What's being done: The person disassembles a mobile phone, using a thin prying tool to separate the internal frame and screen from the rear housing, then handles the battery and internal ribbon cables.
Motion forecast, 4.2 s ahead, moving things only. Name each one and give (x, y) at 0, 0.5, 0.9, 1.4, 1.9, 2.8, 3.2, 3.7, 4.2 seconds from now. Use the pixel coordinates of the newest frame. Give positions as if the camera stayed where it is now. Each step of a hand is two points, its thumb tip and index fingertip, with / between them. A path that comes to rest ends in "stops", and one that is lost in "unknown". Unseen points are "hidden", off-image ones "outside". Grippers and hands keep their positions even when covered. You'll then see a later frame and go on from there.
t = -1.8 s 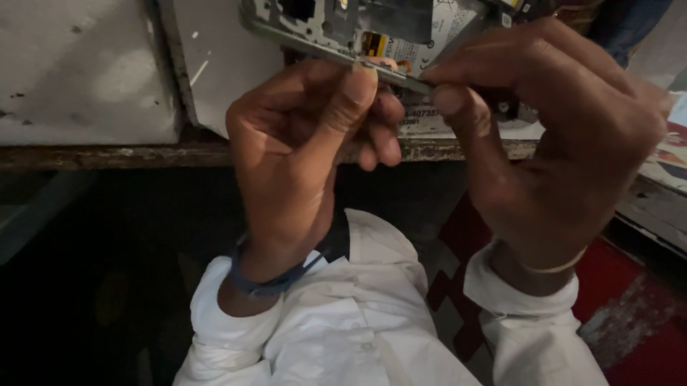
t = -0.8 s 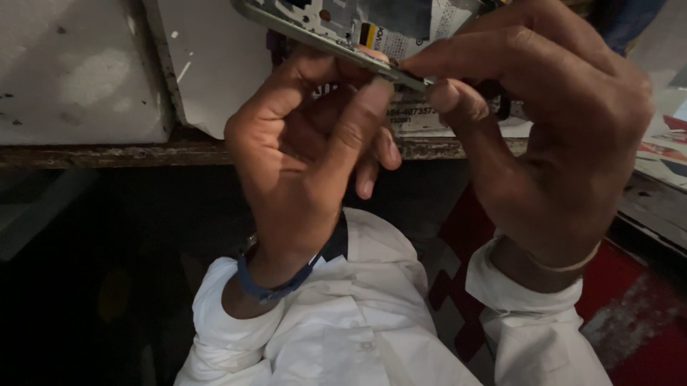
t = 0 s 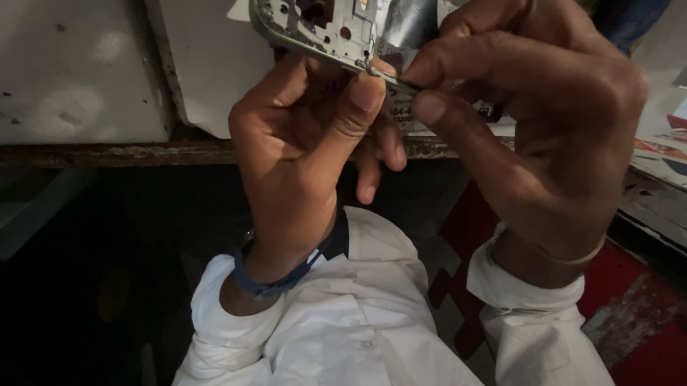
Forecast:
green-edged phone frame: (403, 24) (398, 23) (401, 24) (400, 23) (394, 27) (438, 2) outside outside outside
left hand: (364, 84)/(380, 83) (364, 86)/(380, 91) (375, 100)/(377, 87) (366, 97)/(367, 77) (365, 86)/(376, 81) (392, 78)/(400, 80) (394, 60)/(398, 58) (395, 50)/(411, 56) (398, 45)/(406, 50)
right hand: (431, 101)/(428, 82) (427, 102)/(426, 80) (432, 98)/(433, 75) (433, 96)/(434, 75) (428, 100)/(424, 82) (427, 93)/(439, 68) (430, 83)/(436, 52) (479, 102)/(494, 73) (428, 68)/(436, 31)

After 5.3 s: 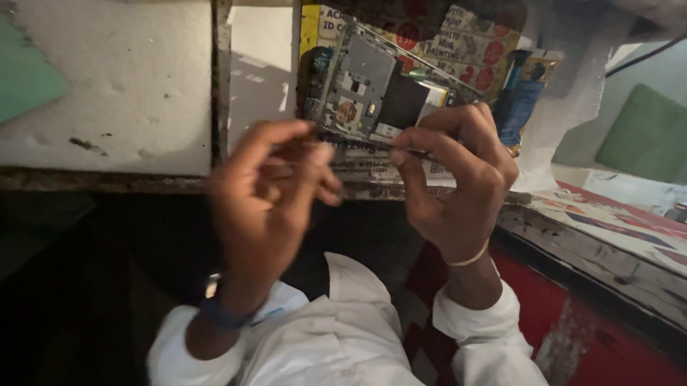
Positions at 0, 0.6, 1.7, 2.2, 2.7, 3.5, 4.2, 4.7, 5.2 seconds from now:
green-edged phone frame: (399, 99) (403, 117) (402, 116) (400, 117) (395, 123) (399, 129) (399, 127) (401, 123) (413, 118)
phone body with exposed battery: (413, 109) (413, 109) (413, 109) (413, 109) (413, 109) (413, 109) (396, 121) (399, 116) (409, 121)
left hand: (323, 148)/(321, 131) (335, 154)/(342, 91) (357, 158)/(354, 154) (348, 157)/(341, 152) (341, 164)/(335, 158) (325, 136)/(356, 112) (322, 126)/(359, 97) (335, 124)/(367, 87) (377, 126)/(393, 99)
right hand: (396, 149)/(401, 141) (395, 158)/(391, 151) (386, 160)/(387, 159) (388, 165)/(382, 159) (385, 175)/(378, 166) (386, 175)/(380, 168) (383, 176)/(380, 170) (396, 170)/(396, 167) (426, 159)/(444, 142)

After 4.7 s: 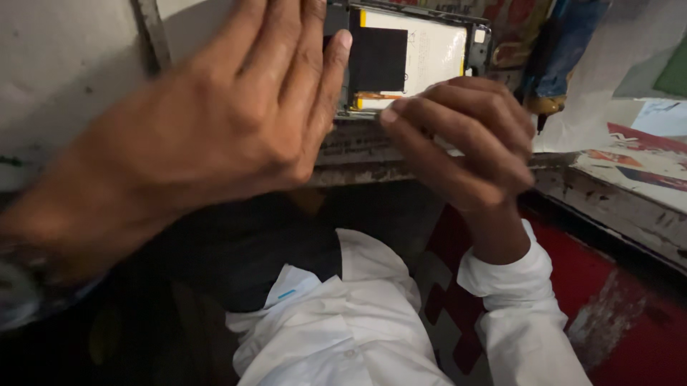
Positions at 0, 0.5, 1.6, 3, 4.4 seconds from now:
green-edged phone frame: (381, 62) (393, 52) (377, 57) (430, 75) (420, 55)
phone body with exposed battery: (389, 64) (401, 52) (380, 51) (442, 63) (432, 43)
left hand: (303, 75)/(332, 20) (349, 67)/(363, 28) (337, 71)/(357, 13) (376, 80)/(392, 57) (359, 22)/outside
right hand: (385, 124)/(382, 118) (418, 105)/(434, 77) (414, 96)/(434, 62) (491, 101)/(514, 80) (482, 79)/(502, 49)

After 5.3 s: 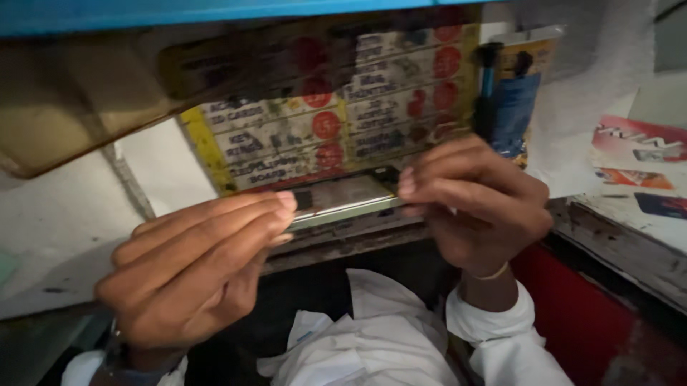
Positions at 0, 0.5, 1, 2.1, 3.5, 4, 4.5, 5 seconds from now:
green-edged phone frame: (322, 204) (288, 217) (282, 223) (286, 222) (298, 201) (307, 196) (306, 209) (283, 246)
phone body with exposed battery: (326, 195) (280, 210) (267, 215) (272, 218) (274, 210) stops
left hand: (281, 226)/(282, 211) (274, 236)/(261, 227) (264, 246)/(236, 221) (269, 245)/(268, 229) (246, 246)/(242, 207) (258, 261)/(242, 203) (304, 230)/(243, 216) (250, 263)/(203, 223)
right hand: (406, 191)/(414, 186) (340, 245)/(346, 211) (336, 254)/(315, 225) (324, 251)/(313, 222) (339, 242)/(333, 219) (376, 226)/(386, 159) (364, 254)/(396, 188) (370, 271)/(378, 225)

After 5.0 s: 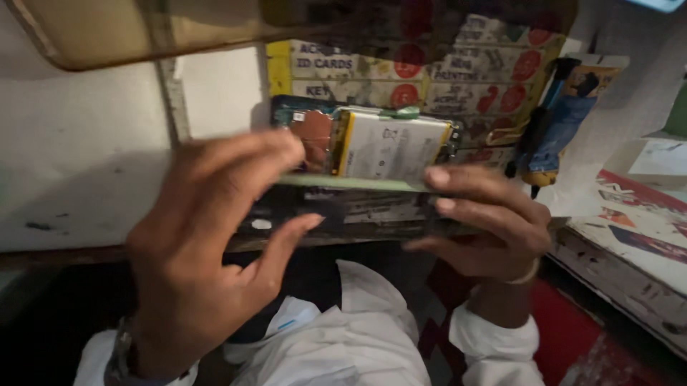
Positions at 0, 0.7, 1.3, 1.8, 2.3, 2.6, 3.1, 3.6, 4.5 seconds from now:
green-edged phone frame: (349, 204) (298, 286) (295, 286) (288, 280) (282, 290) (270, 297) (317, 281) (383, 180) (376, 179)
phone body with exposed battery: (367, 145) (358, 153) (320, 145) (372, 126) stops
left hand: (314, 215)/(285, 158) (243, 302)/(267, 262) (261, 285)/(266, 266) (246, 309)/(255, 282) (231, 324)/(234, 302) (230, 323)/(232, 314) (303, 303)/(292, 286) (333, 213)/(329, 203) (338, 209)/(340, 188)
right hand: (418, 247)/(447, 201) (356, 189)/(331, 177) (356, 194)/(326, 170) (394, 172)/(390, 179) (359, 187)/(365, 183) (354, 199)/(367, 192) (421, 176)/(435, 169) (412, 154)/(424, 143) (424, 165)/(428, 146)

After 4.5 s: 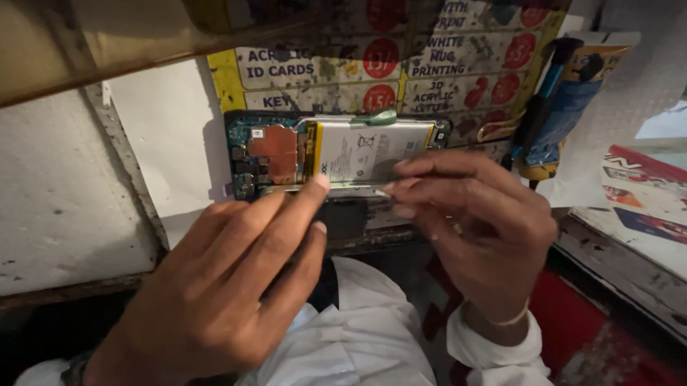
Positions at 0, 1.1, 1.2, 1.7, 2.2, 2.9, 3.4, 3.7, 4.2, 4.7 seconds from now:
green-edged phone frame: (349, 217) (391, 210) (390, 212) (391, 209) (387, 215) (364, 260) (346, 277) (347, 273) (333, 258) (314, 253)
left hand: (309, 252)/(310, 229) (378, 271)/(350, 221) (380, 271)/(349, 223) (385, 262)/(348, 226) (391, 262)/(348, 231) (352, 332)/(330, 189) (329, 231)/(328, 180) (329, 212)/(333, 185) (327, 219)/(320, 190) (336, 207)/(317, 194)
right hand: (401, 196)/(404, 181) (391, 187)/(404, 176) (389, 184)/(403, 176) (393, 180)/(398, 167) (389, 201)/(382, 170) (387, 207)/(393, 200) (364, 217)/(364, 208) (363, 214)/(363, 201) (359, 206)/(358, 192) (351, 202)/(351, 181)

